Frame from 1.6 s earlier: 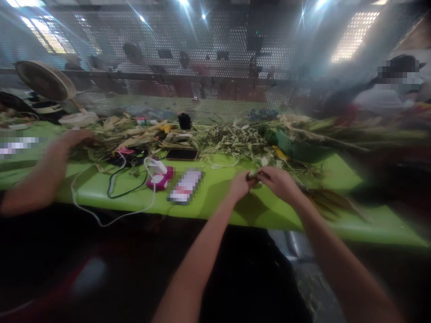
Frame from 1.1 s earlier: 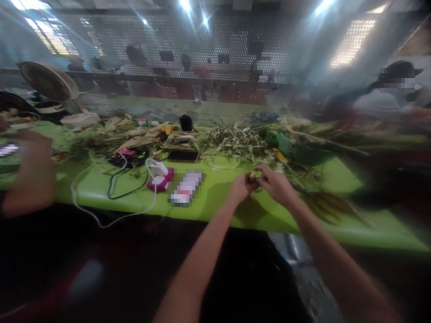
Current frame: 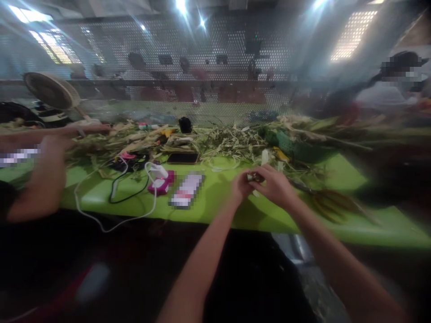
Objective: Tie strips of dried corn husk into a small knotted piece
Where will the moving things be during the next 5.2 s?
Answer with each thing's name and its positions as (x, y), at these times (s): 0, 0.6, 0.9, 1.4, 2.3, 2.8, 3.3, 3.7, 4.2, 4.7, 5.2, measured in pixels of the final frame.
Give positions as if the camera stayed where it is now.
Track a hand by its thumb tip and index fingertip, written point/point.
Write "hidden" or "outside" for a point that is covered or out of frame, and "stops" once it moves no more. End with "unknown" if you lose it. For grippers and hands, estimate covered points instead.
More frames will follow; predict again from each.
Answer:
knotted bunch of pale corn husk strips: (255, 177) (257, 171) (255, 169) (256, 168) (253, 169) (247, 175) (253, 170) (253, 172) (258, 173) stops
left hand: (260, 181)/(256, 178) (258, 173)/(259, 175) (257, 170)/(258, 173) (254, 167)/(263, 176) (254, 170)/(255, 172) (248, 167)/(249, 166) (252, 169)/(252, 169) (253, 169)/(253, 170) (259, 172)/(257, 172) (256, 170)/(253, 174) (259, 173)/(259, 177)
right hand: (254, 181)/(250, 175) (263, 175)/(257, 169) (260, 177)/(256, 172) (260, 177)/(259, 173) (257, 182)/(250, 182) (252, 196)/(247, 195) (259, 176)/(260, 173) (263, 171)/(262, 181) (262, 168)/(267, 170) (268, 162)/(269, 166) (258, 171)/(260, 170)

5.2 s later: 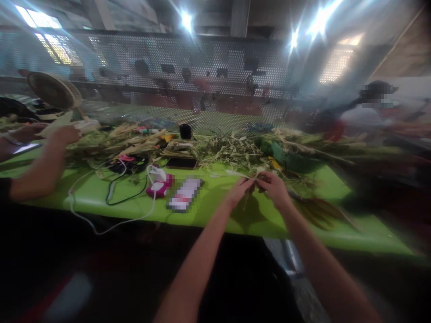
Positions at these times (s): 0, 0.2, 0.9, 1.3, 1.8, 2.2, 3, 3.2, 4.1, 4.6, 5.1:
knotted bunch of pale corn husk strips: (254, 179) (255, 180) (254, 180) (255, 179) (250, 180) (249, 179) (252, 173) (254, 170) (254, 161) (250, 163) (248, 167)
left hand: (254, 180)/(255, 184) (254, 180)/(255, 182) (252, 176)/(254, 183) (254, 178)/(254, 187) (256, 183)/(257, 183) (259, 186)/(257, 189) (251, 171)/(249, 176) (253, 170)/(253, 174) (255, 160)/(254, 166) (248, 160)/(249, 164) (249, 161)/(248, 162)
right hand: (254, 178)/(256, 177) (256, 178)/(258, 175) (257, 177)/(258, 182) (255, 175)/(259, 180) (250, 180)/(250, 179) (250, 177)/(250, 179) (256, 175)/(255, 176) (257, 171)/(256, 172) (255, 160)/(256, 162) (258, 161)/(259, 162) (250, 174)/(249, 175)

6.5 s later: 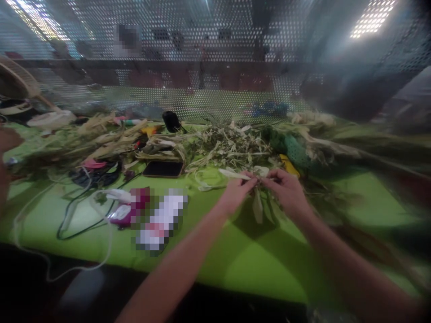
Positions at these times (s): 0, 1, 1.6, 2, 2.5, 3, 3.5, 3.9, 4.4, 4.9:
right hand: (262, 179)/(267, 181) (266, 177)/(270, 180) (264, 179)/(268, 176) (256, 190)/(257, 194) (264, 180)/(266, 175) (257, 186)/(256, 189) (260, 185)/(261, 184) stops

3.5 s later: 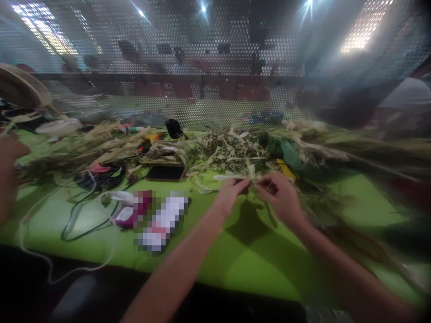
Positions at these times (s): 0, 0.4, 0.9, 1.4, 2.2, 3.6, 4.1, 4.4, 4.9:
knotted bunch of pale corn husk strips: (253, 180) (256, 183) (255, 183) (255, 183) (254, 184) (239, 177) (249, 186) (250, 185) (241, 183)
left hand: (252, 180)/(252, 182) (257, 185)/(255, 184) (255, 183)/(253, 191) (255, 183)/(253, 189) (258, 189)/(257, 190) (240, 174)/(239, 176) (253, 185)/(250, 188) (251, 184)/(247, 187) (243, 175)/(242, 180)
right hand: (257, 186)/(259, 186) (259, 184)/(259, 185) (260, 184)/(260, 185) (259, 184)/(259, 186) (258, 183)/(257, 184) (265, 176)/(257, 173) (257, 185)/(258, 190) (260, 183)/(259, 179) (248, 197)/(248, 198)

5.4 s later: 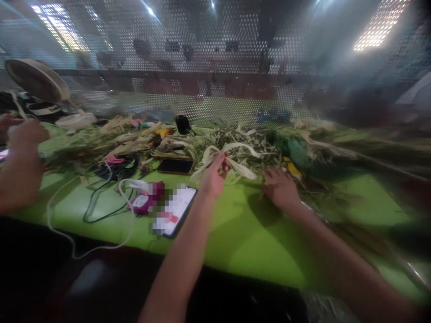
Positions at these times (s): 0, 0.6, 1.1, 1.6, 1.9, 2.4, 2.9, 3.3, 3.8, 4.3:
knotted bunch of pale corn husk strips: (226, 159) (228, 156) (241, 167) (241, 171) (252, 175) (259, 176) (254, 176) (263, 173) (258, 173) (258, 175)
left hand: (225, 153)/(224, 156) (226, 154)/(223, 158) (242, 162)/(242, 168) (253, 178)/(248, 182) (252, 171)/(249, 176) (257, 180)/(255, 176) (256, 172)/(253, 176) (262, 179)/(262, 184) (258, 175)/(257, 178) (254, 178)/(251, 182)
right hand: (262, 185)/(260, 174) (240, 186)/(235, 174) (252, 183)/(249, 182) (241, 193)/(228, 189) (263, 182)/(260, 180) (271, 181)/(265, 179) (262, 185)/(255, 180) (267, 176)/(268, 179) (261, 181)/(265, 180) (266, 177)/(264, 175)

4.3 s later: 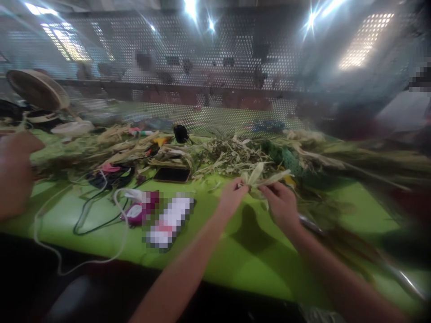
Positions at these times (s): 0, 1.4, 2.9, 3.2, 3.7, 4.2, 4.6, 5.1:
knotted bunch of pale corn husk strips: (253, 184) (262, 190) (258, 190) stops
left hand: (250, 186)/(247, 191) (257, 194)/(259, 198) (253, 203)/(253, 202) (255, 203)/(256, 201) (257, 193)/(261, 191) (256, 191)/(253, 189) stops
right hand: (261, 186)/(259, 184) (273, 178)/(272, 180) (257, 197)/(252, 197) (259, 200)/(256, 200) (260, 190)/(260, 192) (260, 191)/(260, 194) (260, 190)/(261, 191) (259, 192)/(258, 191)

